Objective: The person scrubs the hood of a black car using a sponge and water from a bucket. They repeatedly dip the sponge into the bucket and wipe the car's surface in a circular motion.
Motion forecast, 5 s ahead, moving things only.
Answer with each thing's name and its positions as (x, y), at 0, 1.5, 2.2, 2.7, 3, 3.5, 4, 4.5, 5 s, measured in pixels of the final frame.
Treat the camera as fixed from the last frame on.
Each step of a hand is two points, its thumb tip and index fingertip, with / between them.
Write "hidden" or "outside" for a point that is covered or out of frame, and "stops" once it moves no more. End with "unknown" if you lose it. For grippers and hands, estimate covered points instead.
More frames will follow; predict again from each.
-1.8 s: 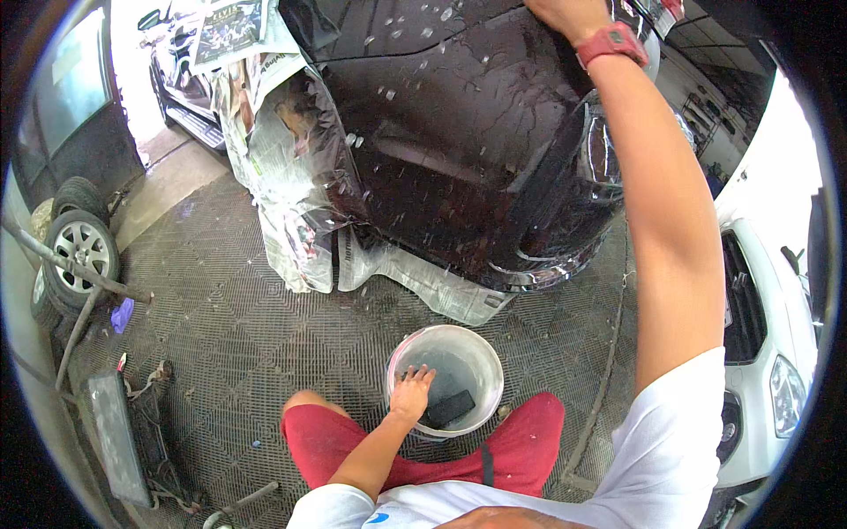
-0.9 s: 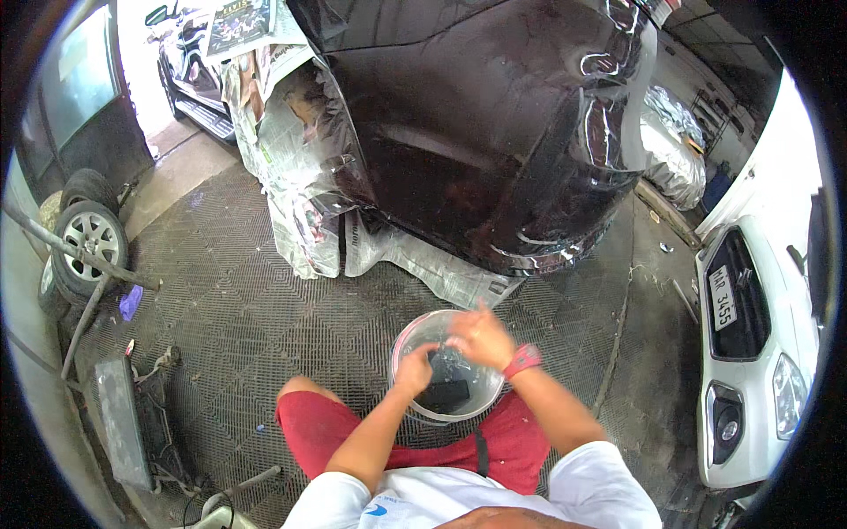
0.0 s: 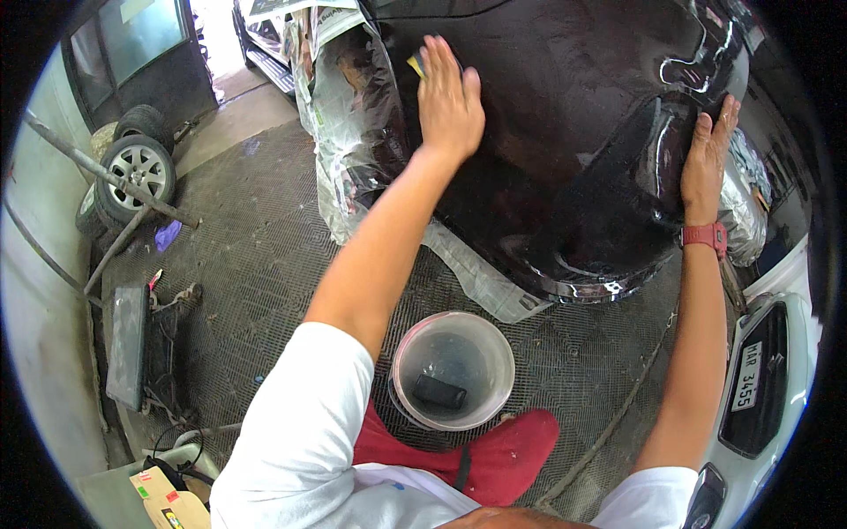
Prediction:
yellow sponge wrapped in dark sandpaper: (423, 66) (508, 111) (528, 152) (583, 82) (539, 153) (517, 84) (595, 7) outside (471, 44)
left hand: (477, 78)/(441, 44) (562, 148)/(529, 86) (553, 223)/(561, 160) (615, 173)/(619, 95) (565, 225)/(573, 154) (554, 140)/(546, 73) (644, 63)/(640, 2) (629, 45)/outside (507, 73)/(502, 28)

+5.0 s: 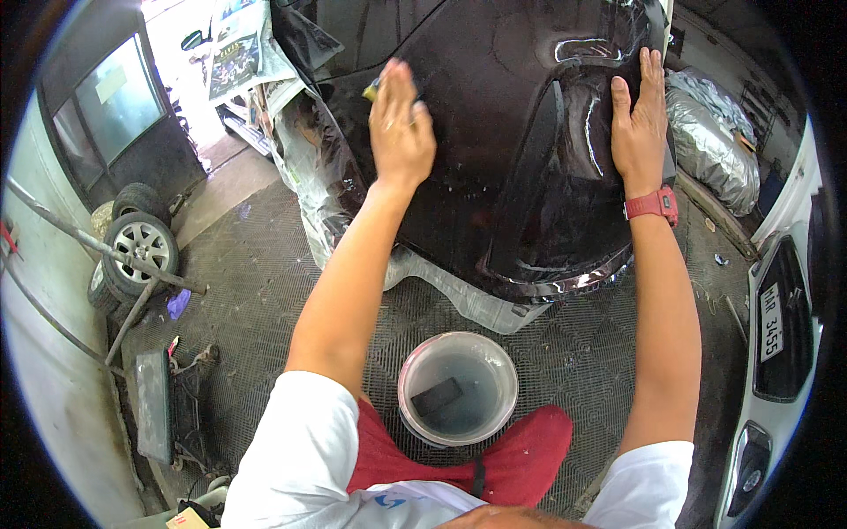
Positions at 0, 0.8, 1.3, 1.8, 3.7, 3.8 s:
yellow sponge wrapped in dark sandpaper: (381, 90) (458, 58) (457, 122) (498, 36) (392, 154) (419, 160)
left hand: (420, 106)/(405, 66) (502, 87)/(502, 38) (482, 154)/(500, 108) (520, 66)/(552, 28) (422, 155)/(395, 127) (461, 169)/(431, 134)

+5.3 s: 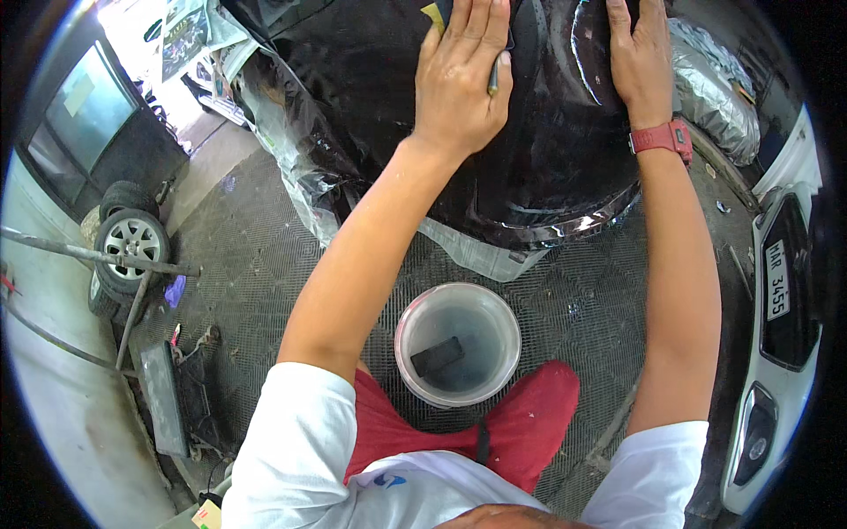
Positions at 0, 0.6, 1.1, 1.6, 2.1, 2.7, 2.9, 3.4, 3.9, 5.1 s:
yellow sponge wrapped in dark sandpaper: (461, 26) (431, 114) (416, 86) (326, 97) (424, 330) (432, 338) (431, 340) (426, 327) hidden hidden
dark gray cloth: hidden hidden hidden hidden hidden hidden (458, 378) (471, 332) (471, 310) (502, 327)
left hand: (492, 78)/(493, 17) (485, 132)/(454, 67) (439, 100)/(410, 59) (350, 100)/(321, 86) (431, 326)/(435, 309) (433, 348)/(433, 327) (434, 347)/(436, 324) (431, 343)/(439, 320) (436, 350)/(435, 342) (434, 348)/(436, 339)

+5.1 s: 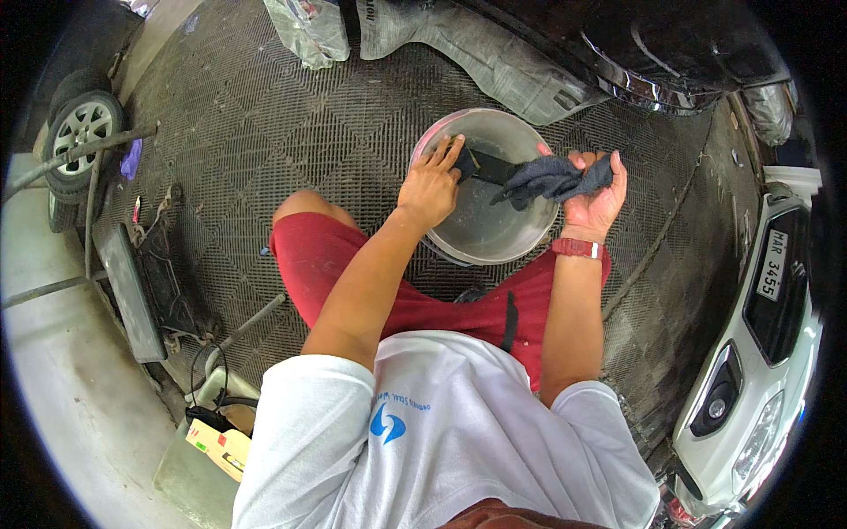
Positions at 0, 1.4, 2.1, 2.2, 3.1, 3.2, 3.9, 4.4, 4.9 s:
dark gray cloth: (556, 179) (497, 180) (479, 174) (484, 177) outside hidden hidden outside (453, 201)
right hand: (618, 151)/(605, 166) (499, 162)/(526, 171) (473, 239)/(490, 212) (461, 243)/(474, 217) (556, 37)/outside unknown

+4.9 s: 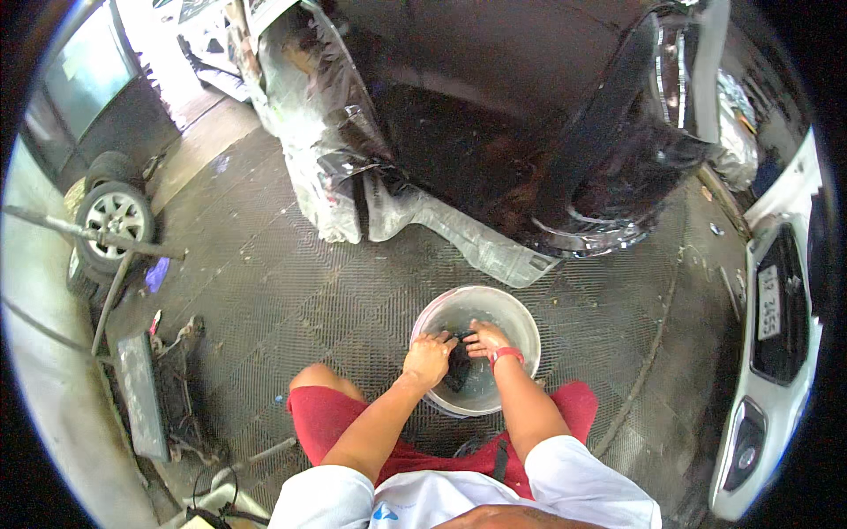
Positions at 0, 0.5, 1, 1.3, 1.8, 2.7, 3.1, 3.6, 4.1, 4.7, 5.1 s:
yellow sponge wrapped in dark sandpaper: hidden hidden (455, 328) (459, 331) (469, 329) (486, 21) (502, 55) (377, 11) (477, 35) (553, 48) (512, 72)
left hand: (445, 352)/(455, 340) (445, 354)/(451, 344) (451, 350)/(458, 343) (453, 343)/(467, 330) (462, 327)/(465, 307) (524, 34)/outside (546, 93)/(505, 36) (410, 14)/outside (526, 70)/(482, 18) (588, 128)/(583, 50) (563, 124)/(538, 52)

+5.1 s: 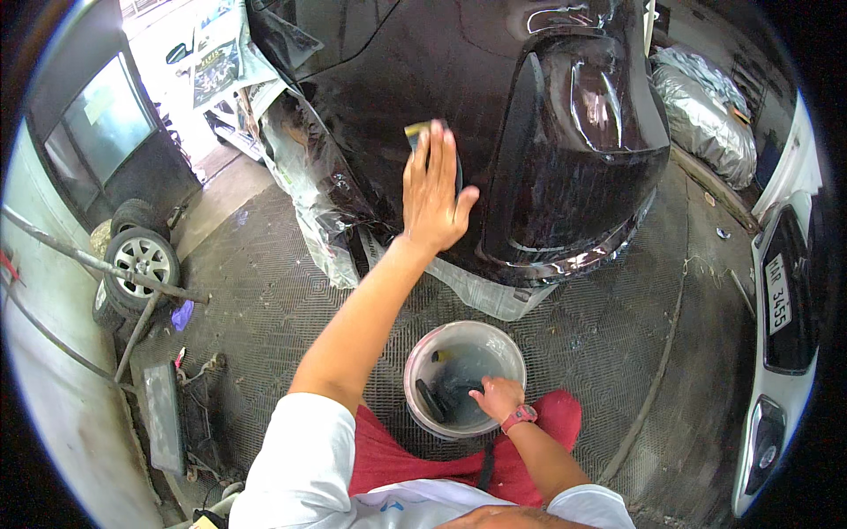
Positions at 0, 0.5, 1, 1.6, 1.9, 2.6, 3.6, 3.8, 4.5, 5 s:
yellow sponge wrapped in dark sandpaper: (427, 143) (387, 84) (375, 233) (436, 135) (345, 149) (332, 133) (445, 115) (353, 136) (449, 294) hidden
left hand: (477, 175)/(446, 120) (417, 116)/(391, 85) (361, 232)/(370, 225) (472, 151)/(437, 113) (379, 143)/(356, 132) (354, 113)/(329, 108) (463, 134)/(438, 93) (373, 132)/(344, 113) (435, 285)/(445, 280) (422, 364)/(418, 343)
right hand: (472, 394)/(487, 387) (474, 393)/(489, 387) (476, 390)/(491, 385) (478, 392)/(492, 384) (476, 392)/(491, 386) (473, 393)/(489, 386) (474, 389)/(490, 384) (466, 390)/(481, 384) (472, 353)/(475, 344) (475, 370)/(474, 371)

